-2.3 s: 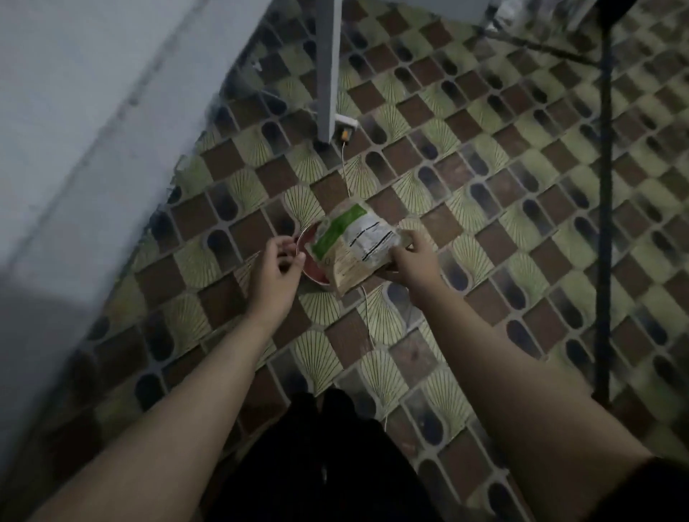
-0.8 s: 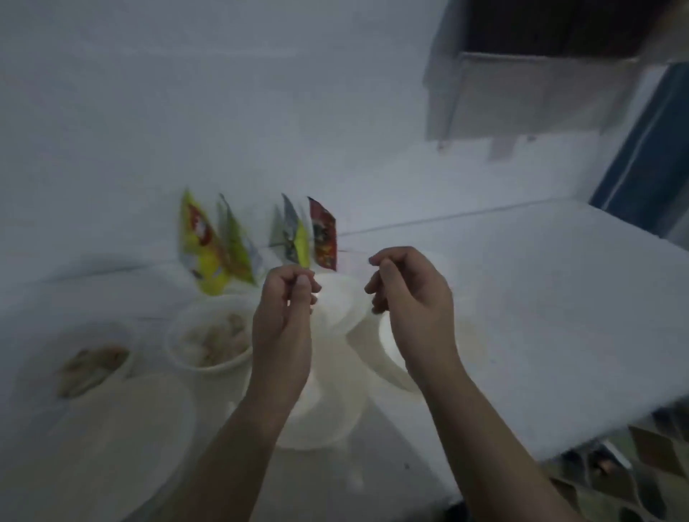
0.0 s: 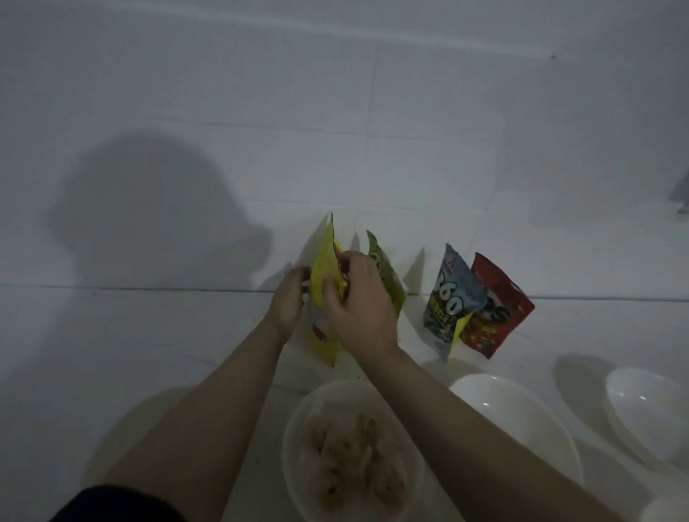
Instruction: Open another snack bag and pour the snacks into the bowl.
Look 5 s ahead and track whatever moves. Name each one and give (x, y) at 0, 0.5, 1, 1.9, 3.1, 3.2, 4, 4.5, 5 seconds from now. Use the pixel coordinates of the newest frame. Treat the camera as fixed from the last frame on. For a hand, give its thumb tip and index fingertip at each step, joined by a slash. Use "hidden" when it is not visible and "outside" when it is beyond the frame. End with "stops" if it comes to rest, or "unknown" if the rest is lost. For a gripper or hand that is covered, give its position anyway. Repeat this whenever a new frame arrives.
yellow Nabati snack bag: (325, 291) (340, 291) outside outside outside outside hidden outside hidden
left hand: (308, 266)/(328, 276) (316, 261)/(349, 267) (467, 298)/(460, 306) outside outside outside outside outside outside
right hand: (326, 272)/(337, 258) (352, 261)/(355, 280) outside outside outside outside outside outside outside

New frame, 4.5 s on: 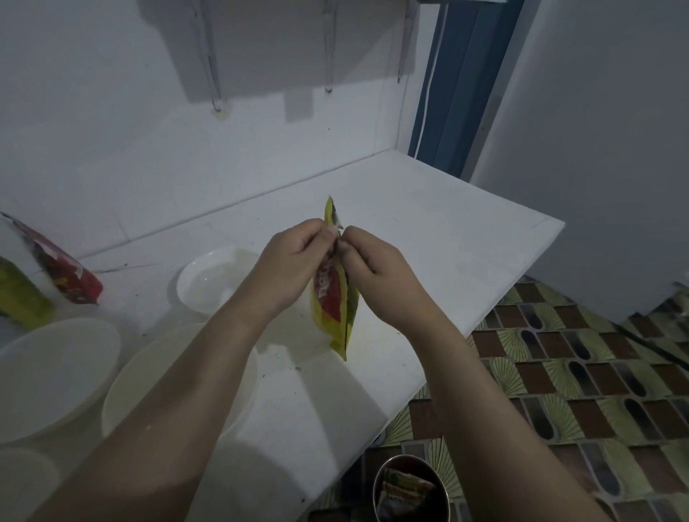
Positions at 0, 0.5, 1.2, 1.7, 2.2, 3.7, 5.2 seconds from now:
yellow Nabati snack bag: (334, 291) (328, 298) (325, 294) (315, 286) (315, 283) (313, 265) (93, 266)
left hand: (333, 227)/(328, 257) (327, 242)/(327, 264) (322, 244)/(324, 262) (322, 253)/(317, 283) (317, 259)/(312, 281) (298, 282)/(304, 296) (8, 262)/(59, 261)
right hand: (344, 246)/(349, 269) (333, 254)/(333, 271) (334, 259)/(342, 277) (329, 271)/(337, 291) (321, 262)/(327, 284) (341, 223)/(345, 244) (124, 194)/(181, 236)

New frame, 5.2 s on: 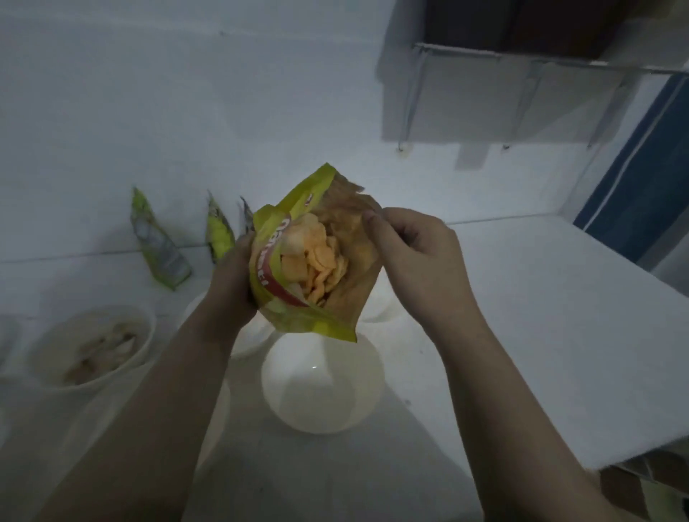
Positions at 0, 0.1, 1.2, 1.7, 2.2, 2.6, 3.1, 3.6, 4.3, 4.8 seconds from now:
yellow Nabati snack bag: (312, 256) (260, 255) (138, 269) (136, 270) (128, 268) (127, 267) (130, 264) (137, 267) (100, 267) (162, 262)
left hand: (258, 235)/(283, 244) (205, 227)/(233, 239) (51, 231)/(71, 263) (52, 226)/(63, 260) (40, 222)/(50, 258) (35, 223)/(53, 260) (38, 220)/(59, 257) (42, 224)/(67, 258) (3, 238)/(30, 269) (68, 234)/(100, 255)
right hand: (368, 215)/(391, 256) (308, 219)/(334, 254) (212, 235)/(212, 233) (217, 243)/(214, 242) (212, 239)/(210, 240) (209, 238)/(208, 239) (211, 231)/(210, 234) (215, 235)/(214, 237) (179, 216)/(173, 217) (239, 206)/(230, 204)

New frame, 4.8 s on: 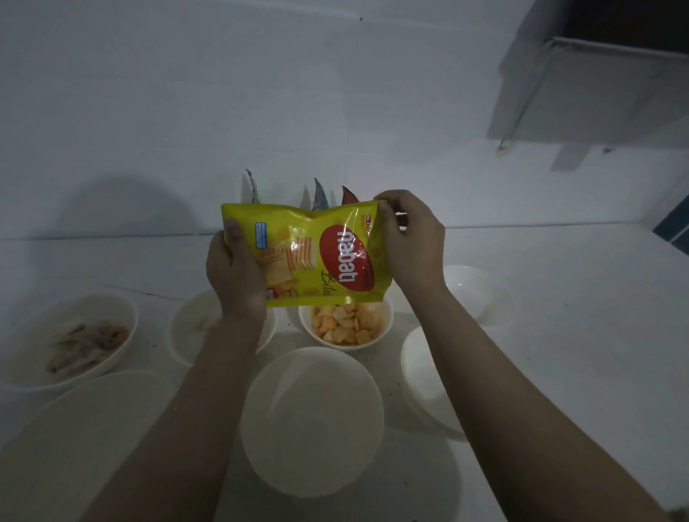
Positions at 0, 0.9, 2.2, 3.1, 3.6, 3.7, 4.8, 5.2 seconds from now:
yellow Nabati snack bag: (309, 254) (460, 253) (458, 241) (465, 237) (464, 235) (468, 234) (513, 220) (514, 240)
left hand: (225, 220)/(248, 243) (416, 202)/(414, 231) (420, 188)/(411, 217) (427, 180)/(423, 211) (429, 179)/(417, 209) (434, 180)/(421, 209) (496, 194)/(486, 191) (494, 199)/(491, 196)
right hand: (390, 203)/(377, 200) (520, 243)/(514, 244) (523, 237)/(507, 238) (532, 231)/(518, 230) (528, 229)/(516, 230) (524, 226)/(511, 222) (571, 211)/(553, 204) (570, 209)/(556, 196)

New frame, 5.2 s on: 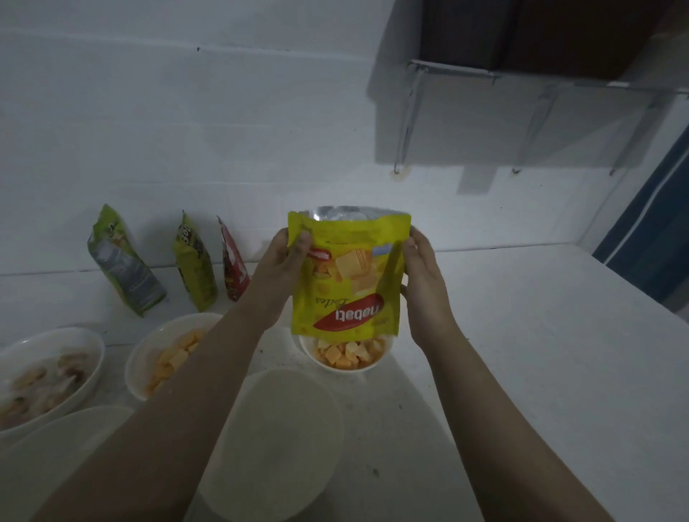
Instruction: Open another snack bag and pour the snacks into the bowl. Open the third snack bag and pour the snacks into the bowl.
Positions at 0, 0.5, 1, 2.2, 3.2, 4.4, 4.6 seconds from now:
yellow Nabati snack bag: (348, 274) (344, 274) (349, 262) (362, 320) outside outside outside
left hand: (310, 231)/(323, 226) (309, 231)/(311, 225) (321, 302)/(321, 285) (297, 303)/(311, 295) outside outside (251, 465)/(259, 443)
right hand: (405, 238)/(393, 225) (383, 238)/(381, 238) (396, 226)/(393, 227) (439, 417)/(436, 401) outside outside (378, 477)/(360, 466)

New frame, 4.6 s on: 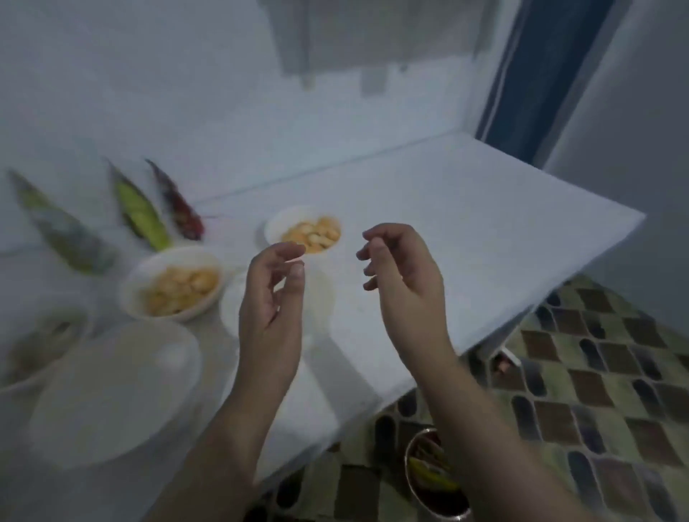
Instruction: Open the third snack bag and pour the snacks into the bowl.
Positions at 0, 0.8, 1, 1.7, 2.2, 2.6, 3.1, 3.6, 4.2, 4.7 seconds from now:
green Deka snack bag: (60, 227) (60, 227) (69, 225) (38, 192) outside outside outside outside outside outside
left hand: (297, 263)/(301, 244) outside/(18, 235) (34, 217)/(67, 222) outside/(2, 193) outside outside outside outside outside unknown
right hand: (377, 243)/(365, 241) (14, 206)/(53, 190) (27, 201)/(58, 190) (4, 115)/(9, 161) outside outside outside outside outside outside

